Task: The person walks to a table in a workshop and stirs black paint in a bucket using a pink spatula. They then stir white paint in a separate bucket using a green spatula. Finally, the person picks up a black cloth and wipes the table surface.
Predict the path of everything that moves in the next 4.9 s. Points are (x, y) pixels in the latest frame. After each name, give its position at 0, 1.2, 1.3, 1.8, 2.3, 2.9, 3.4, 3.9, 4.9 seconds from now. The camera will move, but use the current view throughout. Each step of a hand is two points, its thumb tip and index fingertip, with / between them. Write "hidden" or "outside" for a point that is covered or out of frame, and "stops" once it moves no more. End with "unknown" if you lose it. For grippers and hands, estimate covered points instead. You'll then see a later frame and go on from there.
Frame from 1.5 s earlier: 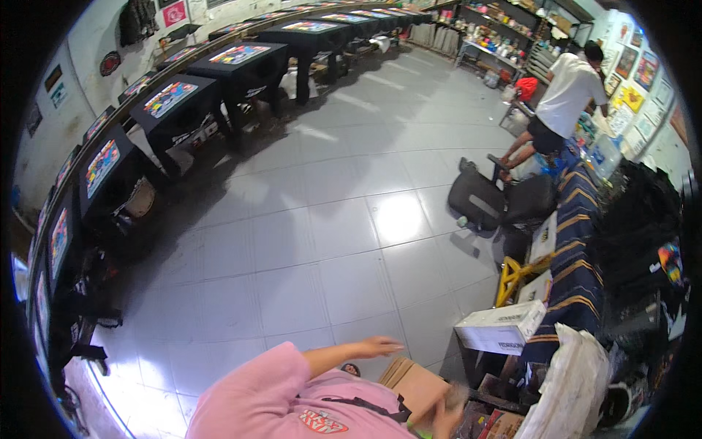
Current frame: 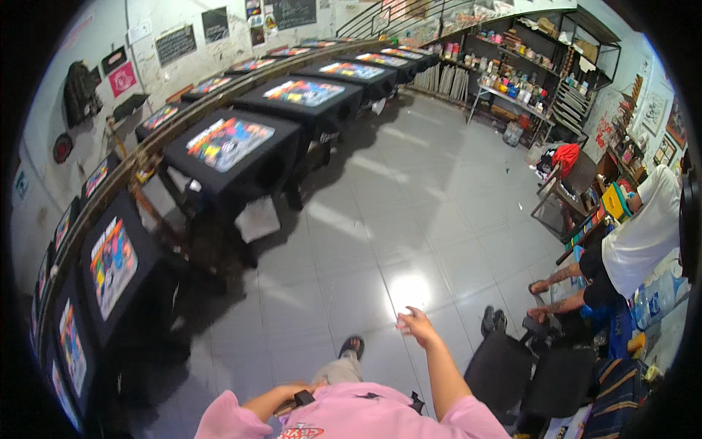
left hand: (316, 386)/(312, 394) (434, 175)/(427, 184) (439, 162)/(437, 171) (454, 142)/(450, 146) (456, 120)/(454, 123) (459, 103)/(456, 104) (455, 91)/(453, 95) (476, 85)/(474, 82) (483, 89)/(480, 86)
right hand: (399, 314)/(406, 308) (497, 174)/(498, 181) (504, 174)/(506, 181) (508, 135)/(508, 141) (480, 95)/(478, 99) (488, 90)/(487, 92) (490, 86)/(490, 87) (488, 78)/(490, 77) (489, 75)/(490, 75)

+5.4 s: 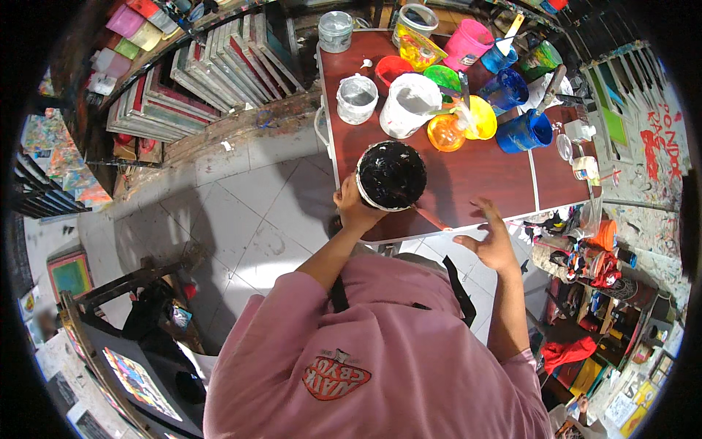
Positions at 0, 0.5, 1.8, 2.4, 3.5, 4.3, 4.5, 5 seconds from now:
white bucket of black paint: (391, 176) (361, 151) (357, 156) stops
pink spatula: (431, 218) (405, 178) (403, 189) stops
bright blue paint bucket: (523, 132) (523, 132) (520, 131) (531, 147) (554, 119) stops
long metal scraper with blue paint: (552, 90) (552, 90) (549, 89) (562, 106) (582, 94) stops
left hand: (392, 207)/(361, 171) (370, 182)/(338, 157) (398, 237)/(349, 249) (416, 243)/(374, 250) (418, 246)/(382, 244) (435, 237)/(413, 227) (444, 226)/(426, 212) (431, 218)/(417, 204)
right hand: (457, 240)/(472, 198) (464, 238)/(478, 215) (497, 149)/(525, 131) (510, 162)/(529, 143) (537, 126)/(558, 125) (519, 145)/(537, 131) (488, 124)/(507, 104) (485, 106)/(511, 93)

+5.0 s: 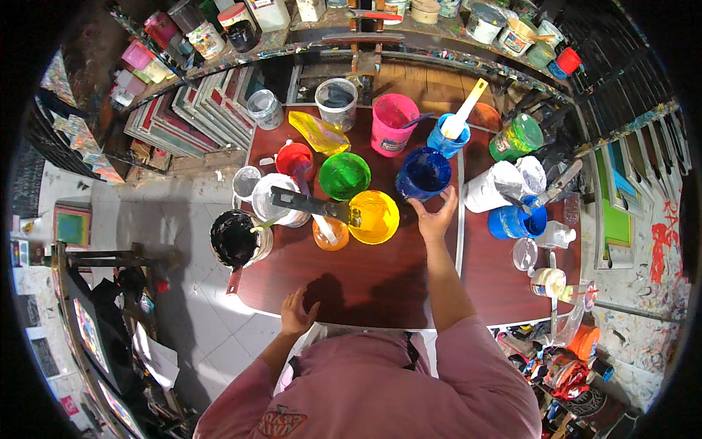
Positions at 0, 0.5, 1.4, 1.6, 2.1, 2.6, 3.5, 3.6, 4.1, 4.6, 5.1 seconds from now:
dark blue paint bucket: (423, 176) (425, 157) stops
yellow paint cup: (373, 216) (373, 216) (373, 216) (379, 225) (418, 244) (479, 280) (507, 270) (502, 270) (484, 240) (475, 232) (482, 235)
black scraper with yellow paint: (315, 205) (315, 205) (410, 208) (423, 219) (459, 256) (511, 306) (548, 286) (543, 284) (520, 229) (512, 205) (525, 231)
left hand: (317, 305)/(304, 288) (321, 298)/(314, 285) (369, 258)/(362, 244) (354, 243)/(363, 236) (365, 243)/(393, 247) (431, 260)/(446, 272) (462, 270)/(471, 271) (454, 273)/(466, 272) (436, 250)/(454, 246) (436, 239)/(453, 239) (439, 239)/(454, 240)
right hand: (411, 200)/(451, 186) (423, 195)/(445, 188) (427, 198)/(432, 188) (444, 212)/(445, 204) (479, 260)/(483, 252) (526, 314)/(532, 305) (557, 287)/(562, 278) (551, 286)/(556, 276) (528, 222)/(532, 206) (523, 181)/(528, 173) (536, 221)/(541, 205)

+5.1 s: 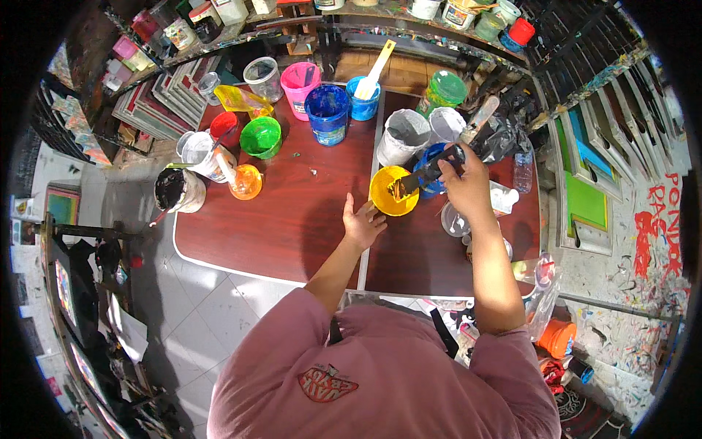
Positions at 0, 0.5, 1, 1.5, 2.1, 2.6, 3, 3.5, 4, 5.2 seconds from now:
black scraper with yellow paint: (426, 173) (422, 150) (414, 152) (399, 163) (395, 158) (395, 165) stops
small orange paint cup: (245, 182) (245, 182) (245, 182) (245, 182) (245, 182) (245, 182) (243, 182) (232, 228) (291, 227) (521, 214)
white spatula with orange paint: (227, 168) (227, 168) (227, 168) (227, 168) (227, 168) (227, 168) (226, 166) (218, 225) (266, 198) (535, 200)
left hand: (346, 193)/(374, 202) (348, 190)/(373, 199) (345, 201)/(369, 209) (346, 196)/(369, 200) (341, 199)/(365, 205) (270, 230)/(267, 230) (267, 183)/(234, 181) (246, 245)/(224, 217) (295, 246)/(295, 214) (514, 222)/(516, 198)
right hand: (440, 163)/(445, 146) (437, 131)/(438, 116) (428, 131)/(427, 107) (403, 149)/(400, 133) (402, 152)/(413, 128) (399, 229)/(397, 222) (347, 217)/(346, 209) (295, 203)/(297, 198) (318, 247)/(329, 223) (500, 367)/(506, 363)

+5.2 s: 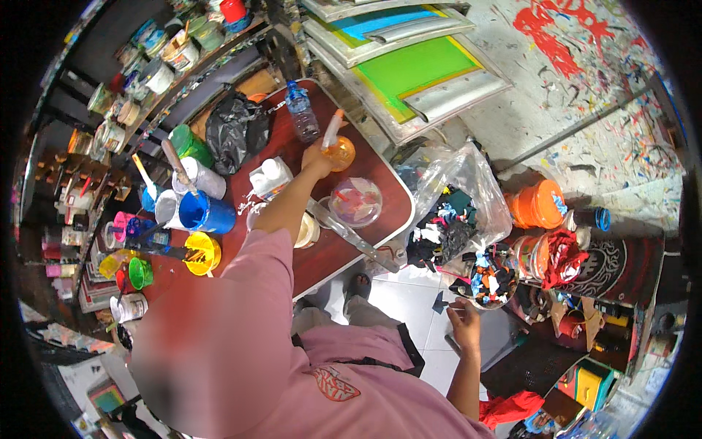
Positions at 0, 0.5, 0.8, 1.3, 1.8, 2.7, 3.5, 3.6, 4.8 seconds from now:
white bucket of black paint: (129, 307) (129, 307) (129, 307) (129, 307) (142, 320) (144, 319) (159, 346) stops
pink spatula: (128, 359) (128, 359) (128, 359) (128, 359) (131, 356) (113, 381) (118, 390) (117, 390) (125, 360)
left hand: (342, 164)/(328, 141) (244, 263)/(224, 248) (205, 364)/(201, 367) (168, 354)/(161, 361) (157, 327)/(148, 338) (156, 326)/(148, 334) (176, 355)/(157, 352) (176, 355)/(157, 352) (168, 356)/(147, 348)
right hand: (448, 311)/(455, 300) (393, 268)/(395, 259) (307, 270)/(303, 260) (200, 315)/(196, 305) (184, 335)/(179, 324) (140, 359)/(130, 352) (139, 371)/(138, 369) (138, 371)/(137, 370) (144, 338)/(143, 334)

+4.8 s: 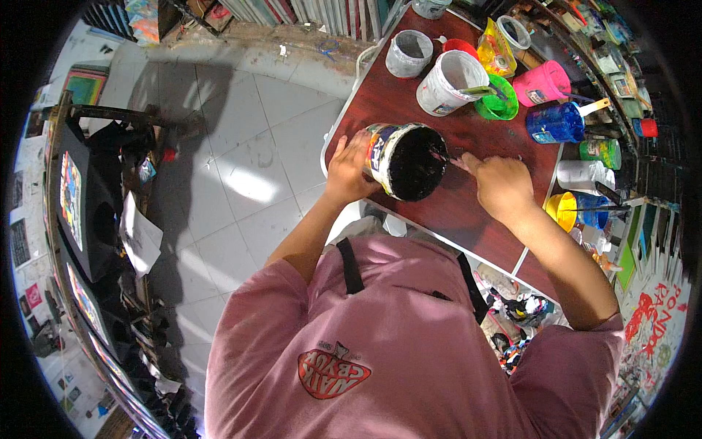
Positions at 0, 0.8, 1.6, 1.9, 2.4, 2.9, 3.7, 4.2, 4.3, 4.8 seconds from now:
white bucket of black paint: (406, 160) (406, 164) (404, 154) (403, 149) (403, 145) (407, 151) (411, 153) (410, 158) (410, 154) (406, 150)
pink spatula: (452, 161) (444, 216) (460, 206) (465, 196) (458, 181) (459, 154) (471, 165) (451, 209) (449, 207) (468, 158)
right hand: (481, 175)/(471, 162) (443, 211)/(432, 220) (501, 189)/(486, 173) (485, 193)/(483, 170) (467, 196)/(465, 178) (482, 174)/(459, 148) (494, 197)/(482, 169) (442, 207)/(434, 211) (439, 201)/(428, 202) (466, 178)/(460, 166)

